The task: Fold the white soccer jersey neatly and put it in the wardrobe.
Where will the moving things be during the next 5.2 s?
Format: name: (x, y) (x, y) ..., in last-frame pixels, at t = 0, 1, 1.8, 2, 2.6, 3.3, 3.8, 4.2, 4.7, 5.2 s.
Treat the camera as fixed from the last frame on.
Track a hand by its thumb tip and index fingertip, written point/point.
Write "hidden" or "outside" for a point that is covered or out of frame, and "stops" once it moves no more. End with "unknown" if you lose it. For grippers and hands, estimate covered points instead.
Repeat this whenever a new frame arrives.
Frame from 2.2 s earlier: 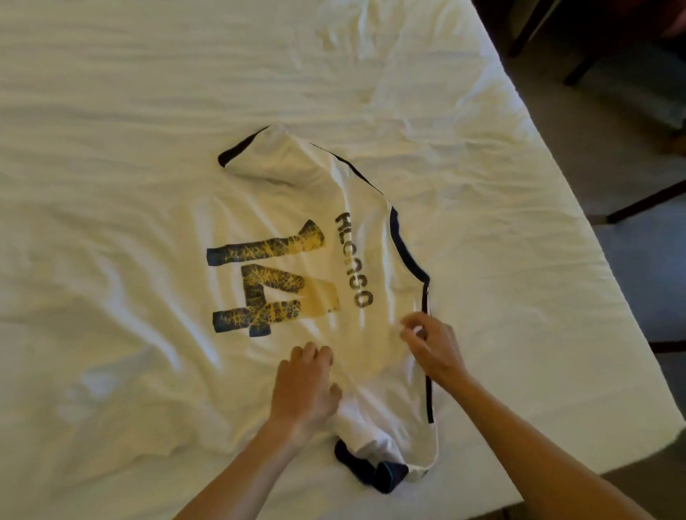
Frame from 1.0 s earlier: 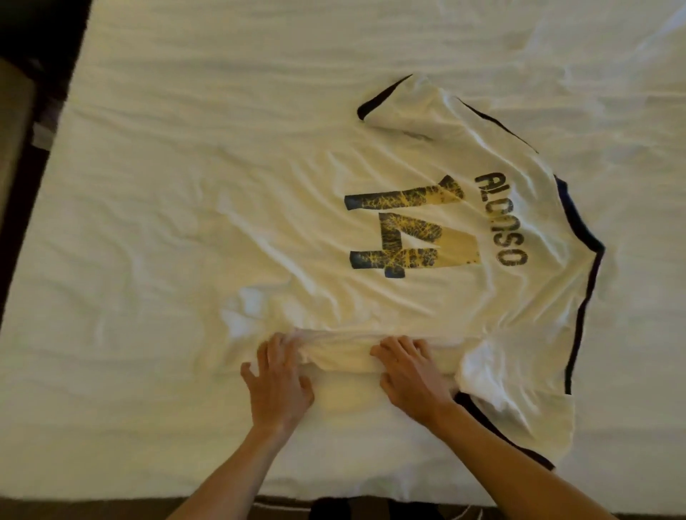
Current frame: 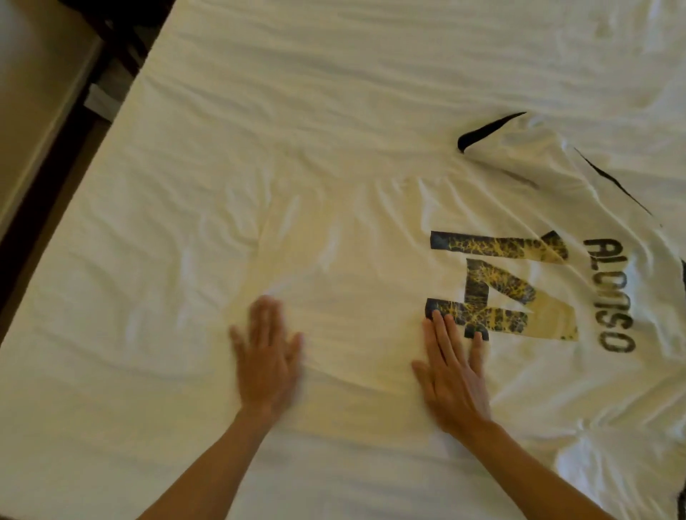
white soccer jersey: (461, 300) (421, 246) (461, 283) (467, 288) (491, 301) (521, 310) (519, 295) (513, 288) (494, 282) (486, 267)
left hand: (294, 337)/(271, 309) (293, 164)/(270, 146) (318, 285)/(303, 257) (378, 313)/(360, 278) (569, 498)/(597, 470) (634, 506)/(627, 490) (621, 346)/(564, 311) (602, 324)/(575, 327) (409, 378)/(404, 355) (282, 338)/(288, 343)
right hand: (419, 359)/(430, 321) (401, 222)/(413, 190) (477, 328)/(500, 296) (508, 364)/(530, 329) (664, 511)/outside (679, 512)/(674, 508) outside outside (506, 365)/(495, 343) (457, 349)/(454, 346)

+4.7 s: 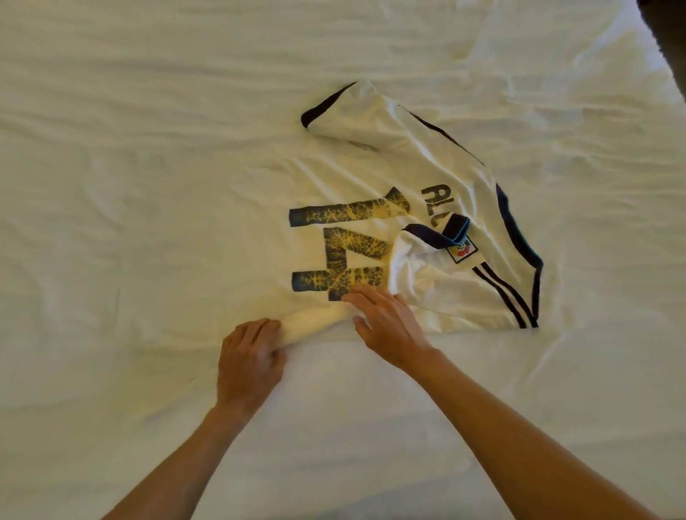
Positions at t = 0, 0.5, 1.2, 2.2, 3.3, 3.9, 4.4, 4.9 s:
white soccer jersey: (338, 247) (319, 235) (315, 231) (335, 231) (349, 230) (339, 230) (346, 222) (349, 220)
left hand: (275, 351)/(274, 331) (142, 345)/(150, 348) (108, 308)/(112, 311) (394, 243)/(382, 237) (400, 257)/(380, 246) (387, 253)/(377, 249) (408, 190)/(395, 197) (416, 269)/(431, 263)
right hand: (357, 318)/(347, 300) (315, 314)/(317, 312) (306, 293)/(303, 270) (459, 229)/(481, 212) (511, 259)/(511, 267) (462, 226)/(481, 202) (442, 283)/(451, 249) (485, 248)/(472, 255)

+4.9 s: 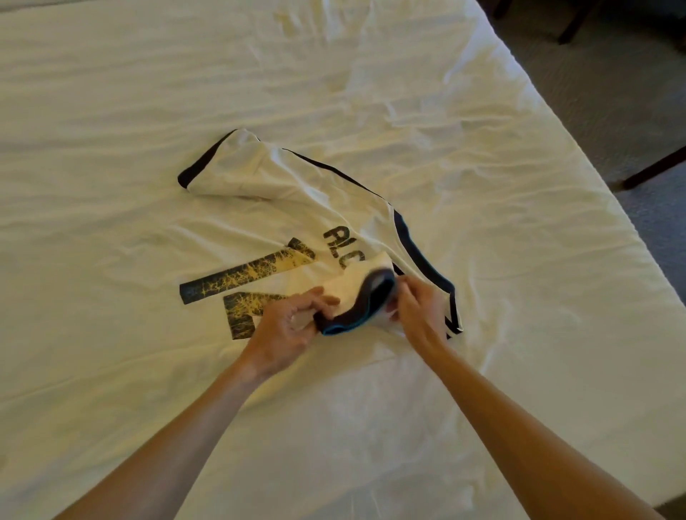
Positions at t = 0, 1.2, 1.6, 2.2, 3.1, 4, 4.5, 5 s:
white soccer jersey: (241, 289) (236, 300) (229, 303) (228, 289) (224, 312) (249, 304) (229, 301) (237, 303)
left hand: (327, 325)/(337, 320) (220, 371)/(204, 338) (28, 441)/(13, 420) (82, 243)/(95, 210) (5, 358)/(11, 353) (225, 195)/(207, 205) (293, 293)/(296, 287) (303, 300)/(298, 296)
right hand: (396, 284)/(384, 294) (271, 376)/(264, 334) (199, 384)/(198, 341) (175, 194)/(153, 185) (226, 284)/(218, 282) (298, 167)/(300, 139) (367, 251)/(355, 231) (366, 278)/(369, 266)

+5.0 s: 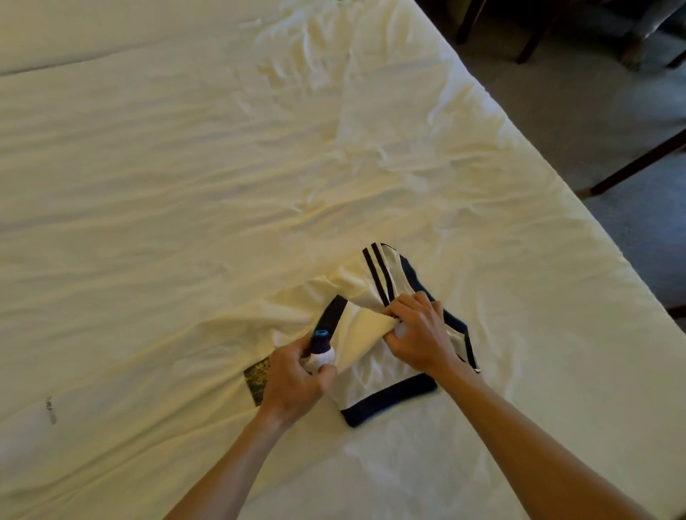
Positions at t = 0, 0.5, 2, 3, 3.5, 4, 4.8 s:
white soccer jersey: (263, 375) (259, 375) (260, 377) (267, 391) (235, 406) (250, 398) (314, 370)
left hand: (329, 366)/(326, 364) (322, 369)/(327, 350) (304, 330)/(303, 327) (54, 436)/(27, 411) (11, 434)/(33, 408) (87, 371)/(49, 373) (154, 353)/(178, 344)
right hand: (384, 330)/(385, 317) (388, 333)/(389, 336) (376, 312)/(374, 300) (224, 402)/(225, 355) outside (163, 494)/(155, 506) (215, 485)/(229, 461)

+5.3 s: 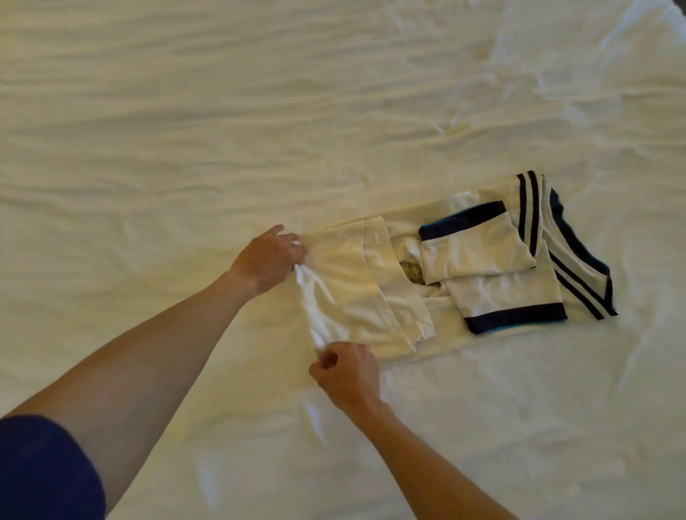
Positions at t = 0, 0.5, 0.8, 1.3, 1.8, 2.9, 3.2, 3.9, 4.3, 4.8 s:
white soccer jersey: (450, 273) (410, 304) (424, 282) (434, 283) (404, 293) (400, 367) (405, 351) (403, 359) stops
left hand: (285, 266)/(292, 274) (281, 251)/(263, 247) (461, 192)/(451, 191) (447, 197)/(436, 189) (351, 252)/(341, 273) (325, 328)/(319, 352) (327, 310)/(320, 335) (328, 394)/(330, 432) (387, 350)/(368, 317) (412, 327)/(434, 307)
right hand: (321, 367)/(326, 373) (327, 374)/(332, 387) (507, 317)/(508, 325) (515, 317)/(535, 323) (473, 318)/(468, 318) (458, 311)/(470, 323) (485, 282)/(493, 304) (493, 376)/(500, 402) (414, 364)/(420, 320) (471, 371)/(491, 357)

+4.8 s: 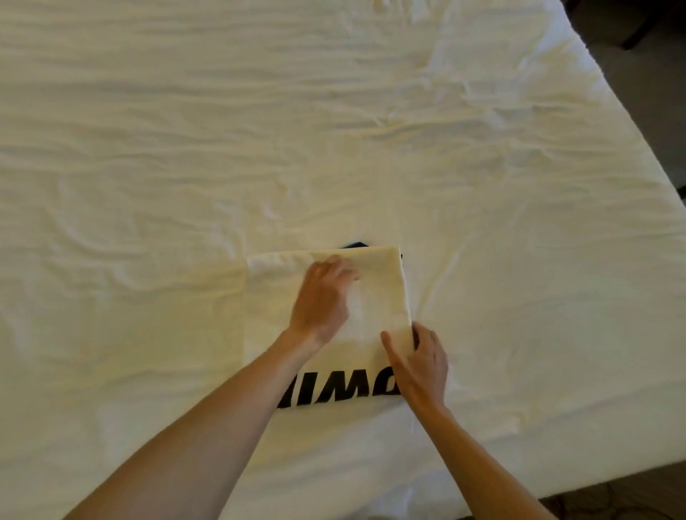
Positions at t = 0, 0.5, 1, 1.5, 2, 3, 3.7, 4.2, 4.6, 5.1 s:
white soccer jersey: (330, 327) (335, 335) (434, 227) (305, 329) (307, 333) hidden hidden hidden hidden hidden
left hand: (333, 291)/(354, 272) (378, 266)/(383, 280) (410, 181)/(416, 184) (189, 344)/(191, 319) (252, 315)/(229, 332) unknown
right hand: (384, 333)/(408, 324) (388, 350)/(394, 355) (443, 301)/(481, 298) (302, 366)/(304, 339) (349, 285)/(366, 297) unknown

